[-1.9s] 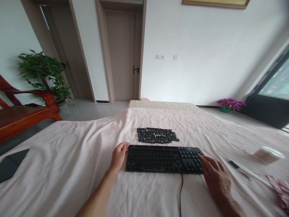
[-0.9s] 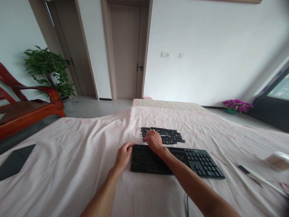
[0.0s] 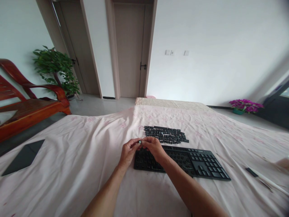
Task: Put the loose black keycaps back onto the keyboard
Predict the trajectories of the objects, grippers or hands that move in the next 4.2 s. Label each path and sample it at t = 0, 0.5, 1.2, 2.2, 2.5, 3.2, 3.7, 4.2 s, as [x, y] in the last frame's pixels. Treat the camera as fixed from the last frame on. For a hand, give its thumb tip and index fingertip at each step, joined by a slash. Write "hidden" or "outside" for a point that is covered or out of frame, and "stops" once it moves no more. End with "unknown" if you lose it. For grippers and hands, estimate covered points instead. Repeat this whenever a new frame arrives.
left hand: [140, 143]/[141, 139] [141, 144]/[143, 141] [142, 145]/[141, 141] [135, 141]/[136, 140] [133, 145]/[135, 142] [131, 147]/[137, 143] stops

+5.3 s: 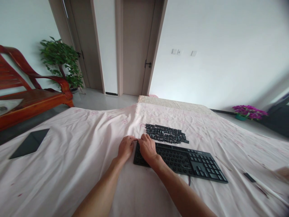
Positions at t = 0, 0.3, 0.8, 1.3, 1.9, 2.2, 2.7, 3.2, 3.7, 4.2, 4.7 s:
right hand: [141, 141]/[140, 143] [141, 145]/[138, 144] [153, 137]/[151, 137] [152, 136]/[152, 138] [149, 137]/[149, 139] [149, 137]/[148, 139] [149, 138]/[148, 139] [147, 140]/[147, 141] [146, 140]/[147, 141] [147, 144]/[145, 146] [148, 147]/[145, 145]

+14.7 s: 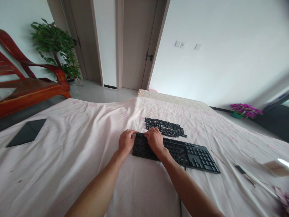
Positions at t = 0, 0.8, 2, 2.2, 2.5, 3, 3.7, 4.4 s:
left hand: [132, 136]/[137, 133] [133, 136]/[137, 133] [133, 136]/[138, 133] [133, 136]/[138, 133] [134, 136]/[138, 133] [138, 137]/[142, 133] [143, 141]/[147, 135] [138, 137]/[140, 131]
right hand: [146, 134]/[145, 135] [146, 137]/[145, 138] [146, 136]/[145, 137] [145, 136]/[144, 138] [146, 140]/[144, 136] [155, 142]/[150, 133] [153, 143]/[151, 134] [156, 141]/[154, 138]

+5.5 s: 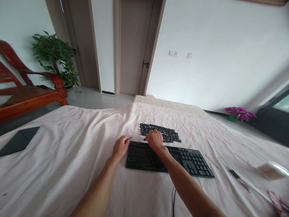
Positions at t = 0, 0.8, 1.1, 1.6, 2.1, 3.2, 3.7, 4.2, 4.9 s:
black keycap: [145, 139] [144, 141] [144, 143] [142, 144] hidden hidden hidden hidden hidden
right hand: [147, 138]/[146, 139] [144, 140]/[143, 140] [143, 144]/[142, 143] [143, 143]/[141, 143] [144, 147]/[142, 148] [143, 144]/[142, 144] [144, 143]/[142, 144] [143, 143]/[141, 145] [144, 149]/[141, 147]

